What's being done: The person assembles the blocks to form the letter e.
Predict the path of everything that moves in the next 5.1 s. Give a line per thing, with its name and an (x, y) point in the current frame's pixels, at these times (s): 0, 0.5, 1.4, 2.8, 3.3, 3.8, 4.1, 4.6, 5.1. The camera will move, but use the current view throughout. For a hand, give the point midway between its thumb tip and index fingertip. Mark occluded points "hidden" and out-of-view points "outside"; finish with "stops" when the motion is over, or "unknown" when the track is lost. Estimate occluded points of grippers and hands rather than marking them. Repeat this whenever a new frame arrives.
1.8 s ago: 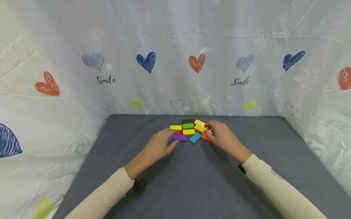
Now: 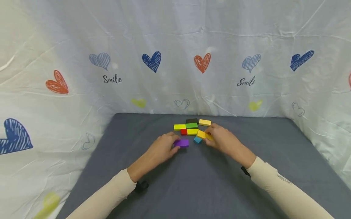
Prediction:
purple rectangular block: (182, 144) (184, 161) (185, 168) stops
long golden-yellow block: (206, 136) (205, 158) (203, 170) stops
left hand: (179, 144) (181, 162) (182, 171) (195, 180) (201, 183) stops
right hand: (204, 138) (202, 160) (199, 173) (199, 173) (200, 172) (211, 142) (210, 138) stops

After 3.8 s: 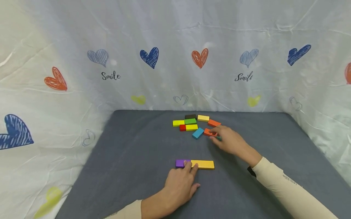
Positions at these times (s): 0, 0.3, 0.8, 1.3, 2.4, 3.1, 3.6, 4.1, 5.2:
orange rectangular block: (210, 133) (210, 133) (210, 131) (211, 132) (209, 152) (209, 152) (209, 152) (210, 155) (210, 155)
right hand: (209, 138) (208, 133) (209, 131) (209, 133) (207, 153) (208, 154) (208, 150) (205, 137) (197, 134)

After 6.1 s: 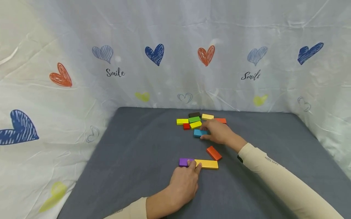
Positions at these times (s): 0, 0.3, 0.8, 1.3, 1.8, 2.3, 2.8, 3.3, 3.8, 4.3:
blue rectangular block: (200, 133) (198, 139) (198, 144) stops
right hand: (199, 135) (197, 140) (197, 145) (199, 147) (199, 148) (201, 148) (200, 146) (211, 130) (221, 122) (221, 120)

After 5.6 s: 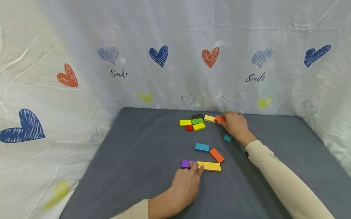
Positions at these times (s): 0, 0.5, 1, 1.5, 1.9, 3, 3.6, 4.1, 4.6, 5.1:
orange rectangular block: (220, 120) (207, 124) (194, 136) (186, 144) (186, 145) stops
right hand: (219, 121) (205, 127) (194, 137) (185, 144) (186, 146) (188, 148) (189, 148) (189, 148) (193, 140) (201, 128)

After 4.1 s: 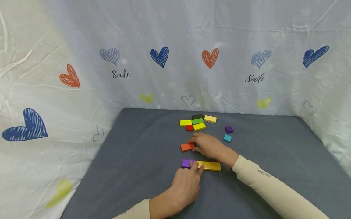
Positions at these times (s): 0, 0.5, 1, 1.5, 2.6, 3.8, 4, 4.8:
bright yellow rectangular block: (199, 127) (199, 127) (199, 127) (199, 127) (198, 126) (190, 133) (183, 139) (173, 152)
right hand: (189, 148) (193, 140) (201, 128) (203, 127) (199, 127) (192, 135) (184, 140) (174, 153)

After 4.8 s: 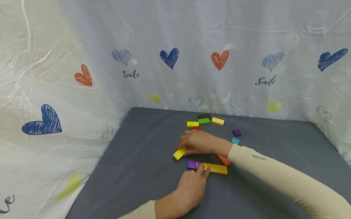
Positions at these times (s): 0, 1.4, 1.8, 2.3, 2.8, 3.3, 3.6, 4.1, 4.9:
left hand: (208, 179) (208, 179) (208, 179) (208, 179) (208, 179) (208, 180) (209, 179) (209, 170) (190, 124)
right hand: (180, 153) (181, 155) (182, 155) (182, 153) (201, 146) (223, 162) (230, 172) (231, 177) (232, 176)

